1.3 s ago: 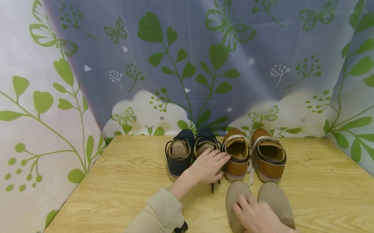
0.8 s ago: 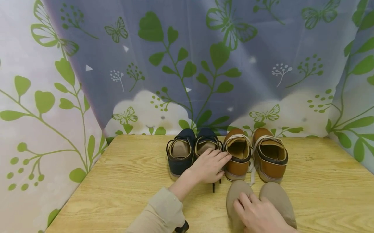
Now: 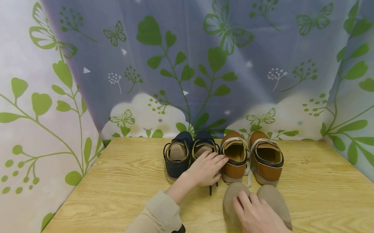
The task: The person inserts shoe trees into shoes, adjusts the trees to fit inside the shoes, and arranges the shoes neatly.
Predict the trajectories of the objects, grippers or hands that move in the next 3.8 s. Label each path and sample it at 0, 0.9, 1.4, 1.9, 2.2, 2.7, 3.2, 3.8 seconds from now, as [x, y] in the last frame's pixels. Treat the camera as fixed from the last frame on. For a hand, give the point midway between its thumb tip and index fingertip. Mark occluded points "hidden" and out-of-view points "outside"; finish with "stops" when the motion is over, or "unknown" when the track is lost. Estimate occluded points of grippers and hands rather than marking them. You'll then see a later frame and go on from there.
beige insole: [237, 203] [238, 195] [241, 185] [245, 171] [245, 165] [249, 155] [248, 150] [248, 150]
right hand: [235, 200] [238, 193] [244, 184] [247, 169] [248, 164] [249, 153] [250, 149] [249, 148]

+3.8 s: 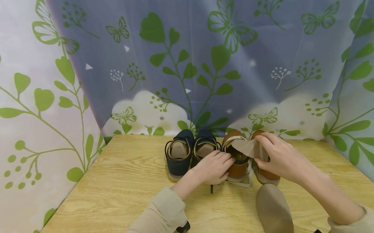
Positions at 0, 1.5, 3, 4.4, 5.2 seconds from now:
beige insole: [250, 149] [241, 149] [236, 149] stops
right hand: [251, 147] [242, 146] [237, 147] stops

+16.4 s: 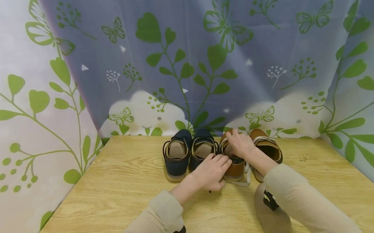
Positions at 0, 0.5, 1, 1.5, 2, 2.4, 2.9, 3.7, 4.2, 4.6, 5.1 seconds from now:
left hand: [226, 167] [226, 167] [226, 166] [227, 165] [230, 165] [234, 166] stops
right hand: [228, 144] [227, 144] [229, 142] [236, 141] [240, 145] [247, 144] [253, 150] [259, 178] [261, 190] [263, 199] [264, 207]

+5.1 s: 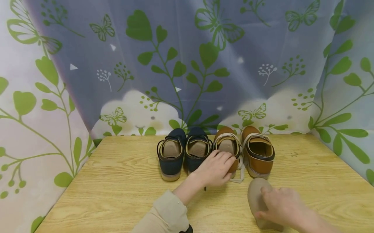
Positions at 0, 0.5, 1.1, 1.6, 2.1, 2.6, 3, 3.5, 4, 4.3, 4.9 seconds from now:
beige insole: [262, 203] [253, 197] [254, 196] [255, 195] [257, 192] [259, 187] [264, 183] [268, 175] [272, 161] [274, 151] [277, 146]
left hand: [231, 163] [231, 163] [231, 163] [231, 163] [231, 163] [232, 163] [232, 163] [233, 162] [237, 159] [240, 158] [250, 159]
right hand: [257, 202] [256, 196] [257, 191] [258, 190] [261, 185] [263, 177] [266, 173] [271, 167] [276, 154] [279, 145] [282, 137]

